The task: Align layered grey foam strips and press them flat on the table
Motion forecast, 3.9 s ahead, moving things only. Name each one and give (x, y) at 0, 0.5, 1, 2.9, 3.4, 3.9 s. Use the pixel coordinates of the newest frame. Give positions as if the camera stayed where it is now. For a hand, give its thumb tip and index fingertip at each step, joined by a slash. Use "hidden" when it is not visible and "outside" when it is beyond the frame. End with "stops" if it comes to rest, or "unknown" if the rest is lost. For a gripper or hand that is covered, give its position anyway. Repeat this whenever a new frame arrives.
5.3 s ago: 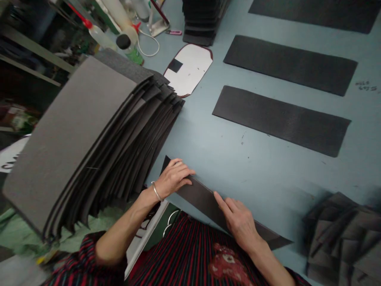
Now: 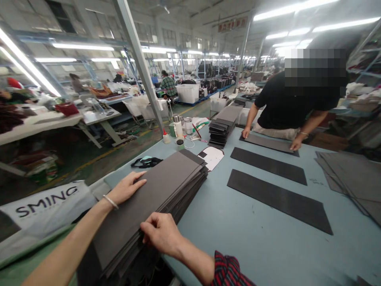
layered grey foam strip with dark ends: (146, 199) (167, 172) (167, 172) (167, 172) hidden hidden
black strip with reddish-brown underside: (277, 199) (277, 199) (265, 193) (276, 195) (235, 228) hidden
right hand: (144, 226)/(145, 235) (199, 209)/(199, 214) (324, 217)/(328, 222) (294, 210)/(292, 217) (308, 257)/(309, 259) outside

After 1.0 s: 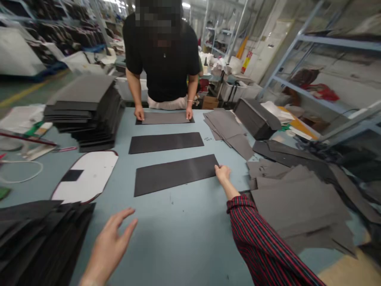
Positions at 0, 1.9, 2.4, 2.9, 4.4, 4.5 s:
black strip with reddish-brown underside: (177, 174) (184, 172) (158, 240) hidden (172, 248) (172, 248)
plain grey foam strip: (298, 203) (298, 203) (298, 203) (298, 203) outside outside
left hand: (136, 218)/(132, 210) (154, 188)/(139, 177) unknown
right hand: (216, 167)/(218, 169) (199, 177)/(200, 182) (213, 211)/(215, 207) (265, 231)/(270, 225) outside unknown

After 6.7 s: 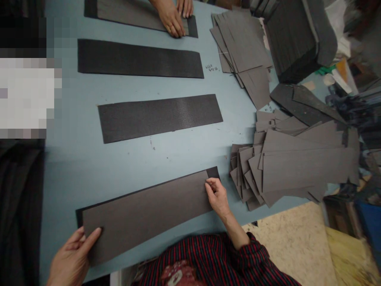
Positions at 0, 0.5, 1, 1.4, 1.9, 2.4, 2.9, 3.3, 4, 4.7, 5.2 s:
black strip with reddish-brown underside: (150, 189) (150, 189) (150, 189) (150, 189) (150, 189) (150, 189) (150, 189) (150, 189) (163, 200) (155, 209) (157, 206)
plain grey foam strip: (152, 216) (152, 213) (152, 212) (153, 210) (161, 206) (161, 207) (163, 205) (163, 205) (155, 205) (143, 220) (139, 222)
right hand: (207, 185)/(207, 182) (207, 184)/(208, 181) (207, 184)/(207, 180) (206, 183)/(207, 180) (204, 183)/(207, 179) (203, 183)/(207, 178) (203, 183)/(208, 178) (202, 183)/(207, 178) (182, 183)/(184, 180) (104, 193)/(107, 183) (97, 190)/(103, 185)

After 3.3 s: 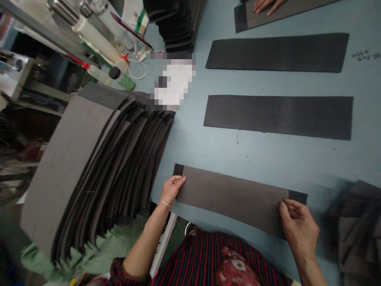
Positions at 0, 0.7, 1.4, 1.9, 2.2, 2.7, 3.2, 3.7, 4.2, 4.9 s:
black strip with reddish-brown underside: (233, 199) (229, 194) (218, 197) (223, 194) stops
plain grey foam strip: (233, 199) (231, 194) (216, 198) (214, 198) (215, 197) (215, 196) (215, 198) (214, 198) (213, 196) (215, 194)
left hand: (187, 178)/(185, 180) (183, 171)/(183, 168) (183, 185)/(184, 186) (182, 184)/(183, 187) (181, 183)/(182, 185) (182, 183)/(183, 185) (184, 188)/(184, 185) (188, 186)/(188, 175) (190, 184)/(190, 170) (197, 181)/(192, 169)
right hand: (282, 203)/(287, 200) (261, 190)/(261, 188) (194, 162)/(197, 156) (193, 158)/(195, 156) (196, 156)/(196, 152) (196, 158)/(195, 155) (194, 164)/(194, 157) (196, 163)/(194, 156) (199, 159)/(197, 156) (198, 156)/(196, 155)

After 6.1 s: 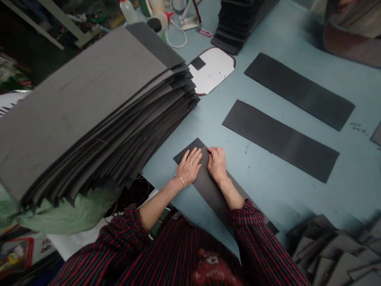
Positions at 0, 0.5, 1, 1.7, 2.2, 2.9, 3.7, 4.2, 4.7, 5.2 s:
black strip with reddish-brown underside: (217, 195) (214, 193) (212, 193) (209, 185) (210, 184) (210, 176) (212, 178) (221, 185) (221, 204) (230, 210)
plain grey foam strip: (217, 195) (214, 194) (212, 193) (209, 186) (210, 185) (211, 178) (213, 179) (220, 184) (219, 202) (229, 210)
left hand: (200, 164)/(204, 153) (181, 167)/(181, 167) (183, 161)/(182, 164) (187, 169)/(186, 170) (197, 190)/(195, 191) (211, 219)/(208, 220) (223, 222)/(220, 224) (229, 191)/(232, 175) (222, 207)/(216, 192) (258, 218)/(271, 213)
right hand: (211, 155)/(208, 150) (212, 155)/(214, 149) (210, 150)/(211, 149) (219, 164)/(222, 160) (229, 184)/(231, 179) (246, 215)/(247, 211) (254, 213)/(252, 208) (236, 247)/(229, 245) (272, 235)/(271, 229) (274, 232)/(271, 222)

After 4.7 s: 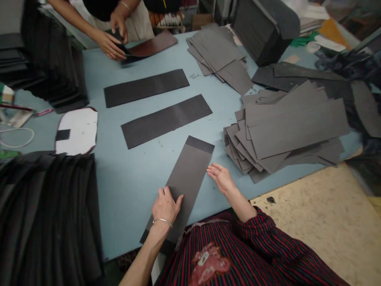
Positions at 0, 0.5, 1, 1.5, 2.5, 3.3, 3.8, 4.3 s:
black strip with reddish-brown underside: (181, 191) (180, 188) (180, 185) (186, 181) (188, 179) (187, 181) (185, 185) (176, 190)
plain grey foam strip: (181, 191) (180, 188) (180, 185) (186, 181) (188, 179) (187, 181) (185, 185) (176, 190)
left hand: (178, 192)/(168, 189) (201, 169)/(203, 158) (201, 165)/(204, 156) (187, 147)/(184, 144) (190, 146)/(183, 143) (195, 149)/(183, 144) (181, 152)/(178, 147) (161, 235)/(158, 244)
right hand: (211, 168)/(212, 165) (210, 165)/(211, 162) (210, 161)/(211, 156) (213, 157)/(214, 154) (210, 152)/(212, 152) (212, 160)/(210, 155) (192, 166)/(198, 151) (171, 195)/(169, 175)

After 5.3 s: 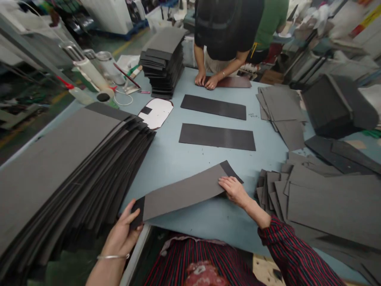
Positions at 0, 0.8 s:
black strip with reddish-brown underside: (186, 193) (202, 202)
left hand: (140, 210)/(137, 199) (135, 185)/(141, 188)

